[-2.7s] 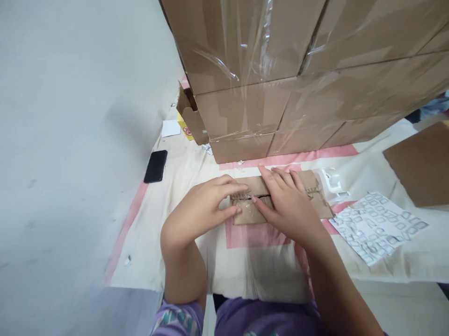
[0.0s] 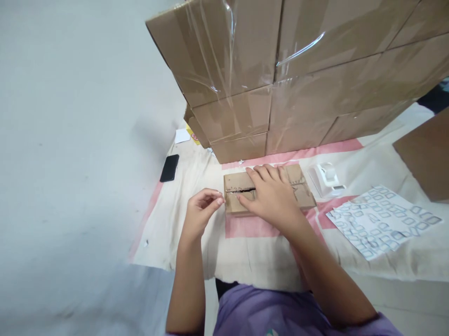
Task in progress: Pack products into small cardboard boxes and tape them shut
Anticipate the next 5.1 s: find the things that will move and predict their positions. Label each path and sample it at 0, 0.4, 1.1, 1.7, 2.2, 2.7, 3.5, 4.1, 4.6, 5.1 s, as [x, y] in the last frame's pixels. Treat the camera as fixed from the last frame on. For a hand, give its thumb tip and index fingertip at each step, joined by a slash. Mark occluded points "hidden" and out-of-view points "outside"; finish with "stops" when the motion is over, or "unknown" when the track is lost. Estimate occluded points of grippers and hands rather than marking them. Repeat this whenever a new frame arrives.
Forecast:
small cardboard box with scribbled top: [268, 190] [269, 192] [268, 191] [268, 191] [268, 190] [269, 190] [262, 195] [248, 194] [250, 195] [253, 195]
strip of clear tape: [227, 196] [237, 193] [234, 191] [235, 191] [237, 194] [237, 191] hidden hidden hidden hidden
left hand: [224, 199]/[221, 198] [235, 195]/[235, 190] [237, 196]/[235, 184] [238, 195]/[233, 186] [239, 193]/[233, 173] [238, 179]/[233, 177] [234, 188]/[228, 176] [216, 191]/[220, 190] [221, 190]/[223, 189] [215, 193]/[215, 193]
right hand: [241, 193]/[248, 170] [241, 192]/[247, 170] [244, 192]/[247, 170] [243, 191]/[248, 171] [243, 191]/[247, 171] [244, 191]/[247, 172] [320, 247]/[311, 234] [379, 223]/[368, 214] [378, 226]/[375, 226] [401, 228]/[398, 227]

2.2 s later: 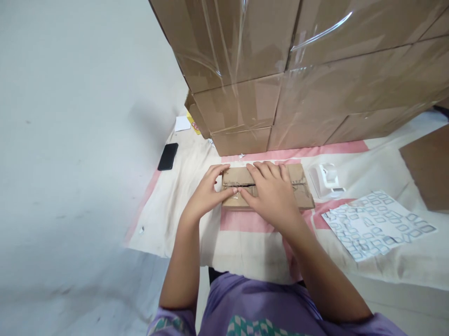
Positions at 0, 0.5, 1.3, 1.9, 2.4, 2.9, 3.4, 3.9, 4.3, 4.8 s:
small cardboard box with scribbled top: [267, 188] [268, 188] [260, 192] [246, 189] [247, 190] [251, 191] [252, 179] [244, 188] [250, 188] [253, 188]
small white sticker label: hidden hidden hidden hidden hidden [397, 235] [312, 210] [290, 199] [286, 197] [285, 199]
left hand: [236, 188]/[232, 168] [237, 174]/[232, 171] [232, 183]/[226, 170] [214, 183]/[218, 183] [219, 183]/[221, 182] [212, 187]/[213, 186] [231, 178]/[232, 159] [222, 177]/[226, 160] [228, 178]/[231, 162] [231, 180]/[234, 164]
right hand: [241, 186]/[247, 166] [242, 187]/[247, 168] [313, 248]/[306, 234] [373, 227]/[364, 217] [372, 230]/[369, 230] [395, 234]/[393, 233] [314, 209]/[309, 211] [292, 196]/[286, 200] [287, 195]/[283, 197] [283, 196]/[285, 197]

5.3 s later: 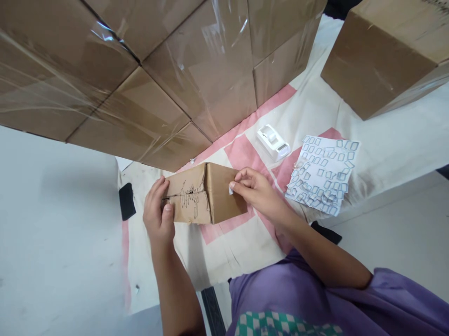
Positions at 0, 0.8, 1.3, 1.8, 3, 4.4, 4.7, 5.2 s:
small cardboard box with scribbled top: [205, 194] [199, 194] [198, 194] [201, 193] [207, 191] [224, 187] stops
small white sticker label: [232, 188] [225, 190] [224, 190] [227, 189] [235, 186] [245, 184] stops
left hand: [170, 202]/[170, 182] [162, 205]/[165, 183] [162, 205]/[165, 183] [164, 204]/[166, 182] [174, 200]/[172, 180] [191, 196]/[185, 178] stops
right hand: [228, 185]/[238, 183] [229, 196]/[229, 192] [229, 196]/[226, 188] [230, 196]/[228, 187] [237, 183]/[236, 185] [248, 183]/[244, 183] [247, 182]/[242, 183] [249, 185]/[246, 184]

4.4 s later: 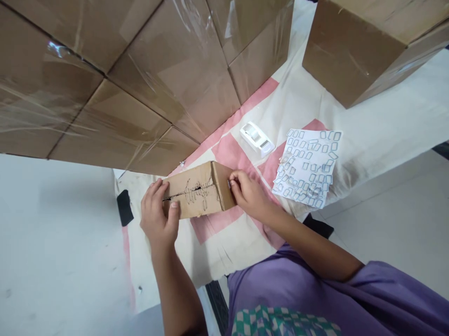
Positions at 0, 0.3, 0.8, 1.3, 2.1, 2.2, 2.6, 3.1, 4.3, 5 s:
small cardboard box with scribbled top: [199, 190] [200, 190] [200, 189] [199, 190] outside outside [428, 61] hidden [305, 43] [305, 43]
small cardboard box with notched flaps: hidden hidden hidden hidden hidden hidden [95, 163] [95, 163] [88, 169] [165, 196]
yellow product carton: hidden hidden hidden hidden [117, 165] [117, 165] [117, 165] [117, 165] hidden [152, 237]
left hand: [175, 200]/[169, 182] [175, 200]/[168, 182] [175, 200]/[168, 182] [173, 200]/[167, 185] [184, 205]/[182, 196] [187, 204]/[184, 195] [186, 205]/[187, 197] [186, 206]/[188, 198] unknown
right hand: [233, 182]/[229, 182] [232, 181]/[227, 183] [234, 184]/[231, 183] [221, 217]/[220, 158] unknown

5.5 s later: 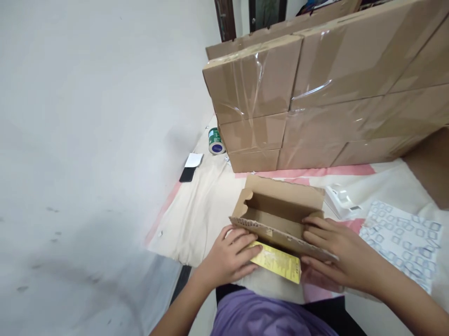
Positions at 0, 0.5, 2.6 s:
small cardboard box with notched flaps: [281, 219] [290, 215] [278, 231]
left hand: [259, 265]/[262, 248] [209, 179]/[207, 177] unknown
right hand: [300, 256]/[306, 252] [314, 250]/[306, 225] [347, 262]/[354, 229]

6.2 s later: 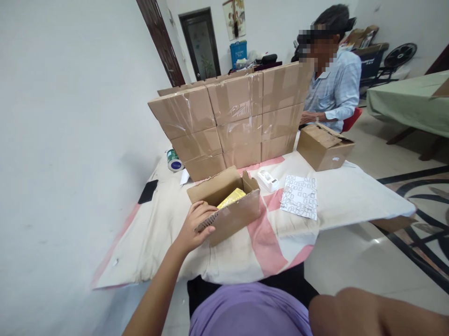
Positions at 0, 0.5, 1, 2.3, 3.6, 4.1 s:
small cardboard box with notched flaps: [227, 205] [227, 205] [228, 205] [226, 190] [209, 199] [209, 199]
left hand: [215, 227]/[219, 216] [215, 236]/[220, 218] [214, 241]/[222, 218] [236, 198]/[232, 178] [274, 189]/[262, 172] [275, 189]/[263, 172]

